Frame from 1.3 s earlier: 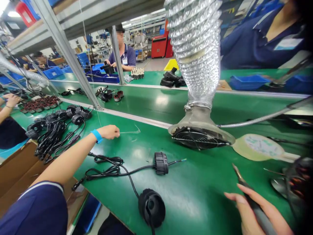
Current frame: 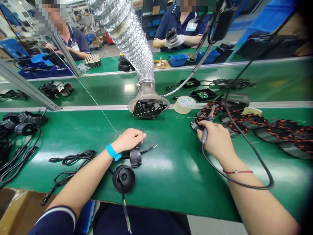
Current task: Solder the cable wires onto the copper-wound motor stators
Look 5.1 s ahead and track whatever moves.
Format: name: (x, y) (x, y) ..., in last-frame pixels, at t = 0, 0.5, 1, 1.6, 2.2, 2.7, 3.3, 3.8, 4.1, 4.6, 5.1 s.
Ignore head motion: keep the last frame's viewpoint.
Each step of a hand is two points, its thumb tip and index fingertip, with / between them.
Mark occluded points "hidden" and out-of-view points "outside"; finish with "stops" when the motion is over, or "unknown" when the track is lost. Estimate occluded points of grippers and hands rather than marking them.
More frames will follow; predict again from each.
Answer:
soldering iron: (206, 131) (169, 153) (170, 150) (167, 151) (169, 150) (174, 149) (174, 158) (174, 154) (174, 154) (174, 154) (174, 157)
copper-wound stator: (200, 123) (159, 142) (159, 146) (156, 149) (159, 148) (162, 145) (159, 142) stops
black ribbed cap with cable: (135, 157) (135, 157) (135, 157) (135, 157) (135, 157) (135, 157) (136, 175) (135, 167) (135, 167) (136, 170) (136, 167)
thin solder wire: (109, 121) (106, 124) (108, 122) (109, 123) (108, 125) (111, 125) (111, 124) (113, 123) (115, 126) (111, 127) (109, 127)
left hand: (145, 135)/(140, 144) (141, 146)/(143, 150) (149, 142)/(148, 146) (151, 149)/(146, 153) (147, 155)/(147, 160) (152, 151)/(150, 155) (147, 170)/(146, 170) (149, 143)/(146, 152) (153, 145)/(152, 153) (154, 156)/(154, 160) (152, 149)/(150, 151)
right hand: (198, 130)/(197, 124) (165, 152)/(158, 145) (160, 153)/(159, 139) (156, 156)/(156, 141) (157, 153)/(158, 139) (162, 152)/(163, 136) (158, 156)/(159, 143) (158, 152)/(161, 141) (158, 153)/(164, 141) stops

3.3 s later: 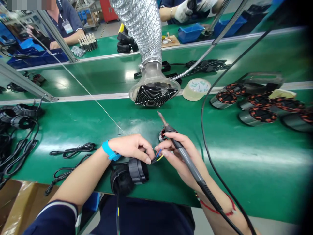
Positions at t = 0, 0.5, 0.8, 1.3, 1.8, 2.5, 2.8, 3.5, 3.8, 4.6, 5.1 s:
soldering iron: (183, 153) (183, 147) (184, 148) (183, 148) (183, 152) (202, 155) (202, 160) (199, 163) (198, 162) (195, 155) (173, 144)
copper-wound stator: (165, 136) (165, 136) (165, 136) (165, 136) (165, 136) (165, 136) (165, 136) (165, 136) (165, 136) (165, 136) (159, 138)
black ribbed cap with cable: (138, 171) (138, 162) (138, 162) (139, 165) (138, 163) (137, 154) stops
left hand: (152, 166)/(150, 164) (153, 136)/(150, 146) (158, 138)/(157, 146) (159, 150)/(159, 153) (156, 142)/(154, 145) (148, 137)/(147, 138) (147, 136)/(146, 138) (147, 134)/(147, 137) stops
right hand: (164, 151)/(165, 136) (163, 146)/(168, 132) (163, 146)/(171, 133) (163, 147)/(172, 134) (163, 145)/(172, 132) (182, 146)/(183, 134) (183, 153)/(184, 145) (179, 154)/(179, 147) (181, 154)/(182, 148) (178, 150)/(182, 137) (159, 139)/(159, 125)

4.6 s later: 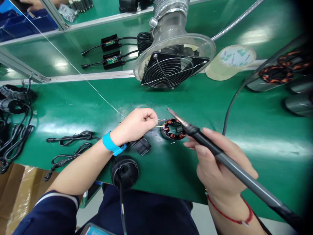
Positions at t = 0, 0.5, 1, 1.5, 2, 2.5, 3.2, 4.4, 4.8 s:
soldering iron: (223, 157) (189, 137) (184, 135) (195, 135) (227, 189) (225, 191) (223, 190) (183, 146) (197, 147)
thin solder wire: (108, 102) (105, 102) (101, 103) (108, 97) (112, 101) (112, 101) (112, 101) (111, 102) (118, 95)
left hand: (154, 123)/(154, 126) (154, 123)/(155, 126) (156, 120)/(153, 122) (158, 127)/(159, 132) (158, 130)/(158, 137) (156, 129)/(158, 136) (156, 128)/(158, 135) (157, 127)/(159, 134) (165, 134)/(167, 138)
right hand: (195, 146)/(207, 130) (169, 130)/(171, 112) (164, 128)/(170, 110) (171, 127)/(182, 108) (194, 168)/(206, 164) (189, 166)/(202, 163) (189, 166)/(200, 163) (167, 136)/(170, 120) (170, 136)/(182, 115)

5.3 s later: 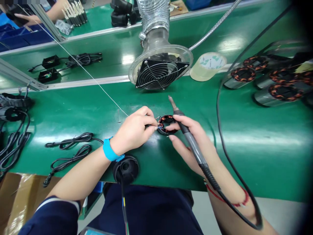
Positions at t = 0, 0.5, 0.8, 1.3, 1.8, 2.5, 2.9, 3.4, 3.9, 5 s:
soldering iron: (190, 138) (185, 130) (214, 163) (217, 166) (217, 166) (216, 166) (215, 166) (205, 136) (179, 126) (174, 129)
copper-wound stator: (167, 125) (164, 119) (166, 118) (166, 118) (166, 118) (166, 118) (166, 118) (166, 118) (162, 119) (161, 125)
black ribbed cap with cable: (141, 142) (141, 141) hidden hidden hidden hidden hidden hidden hidden (133, 131)
thin solder wire: (112, 99) (110, 101) (110, 105) (113, 105) (113, 105) (112, 106) (112, 106) (112, 105) (109, 104) (97, 97)
left hand: (155, 126)/(157, 131) (154, 122)/(156, 128) (152, 123)/(156, 128) (152, 123)/(156, 128) (152, 123)/(157, 129) (151, 122)/(157, 127) (151, 122)/(157, 127) (153, 121)/(157, 126) (151, 122)/(154, 124) (152, 124)/(145, 125)
right hand: (169, 135)/(171, 118) (167, 125)/(170, 108) (187, 150)/(195, 138) (188, 153)/(194, 144) (186, 152)/(193, 144) (189, 152)/(193, 143) (186, 152)/(191, 143) (180, 124)/(176, 111) (165, 124)/(166, 108) (162, 130)/(161, 113)

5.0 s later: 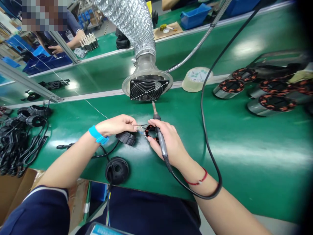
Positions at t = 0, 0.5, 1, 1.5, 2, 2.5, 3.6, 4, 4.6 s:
soldering iron: (160, 137) (157, 136) (263, 139) (230, 93) (157, 146) (156, 142) (158, 139) (170, 139) (167, 142)
copper-wound stator: (152, 133) (150, 132) (118, 110) (111, 103) stops
copper-wound stator: (229, 89) (229, 89) (229, 89) (221, 90) (147, 138) (145, 143) (149, 140) (156, 137) (146, 137)
black ribbed cap with cable: (127, 137) (129, 140) (104, 113) (97, 113) stops
black domed cap with cable: (117, 171) (117, 171) (117, 171) (117, 171) (117, 171) (117, 171) (117, 171) (121, 168) (129, 152)
thin solder wire: (97, 110) (98, 111) (74, 100) (97, 122) (98, 120) (97, 115) (100, 122) (91, 130) (96, 118)
left hand: (141, 132)/(136, 133) (146, 129)/(142, 136) (105, 97)/(108, 101) (133, 140)/(133, 149) (147, 140)/(138, 140) (142, 131)/(141, 138) (146, 147)/(147, 154) (103, 181)/(121, 184) (133, 144)/(135, 148)
right hand: (151, 137)/(149, 123) (150, 132)/(147, 121) (237, 127)/(234, 111) (224, 96)/(219, 92) (152, 148)/(145, 142) (146, 148)/(144, 136) (148, 145)/(147, 132) (159, 144)/(159, 123) (150, 138)/(156, 123)

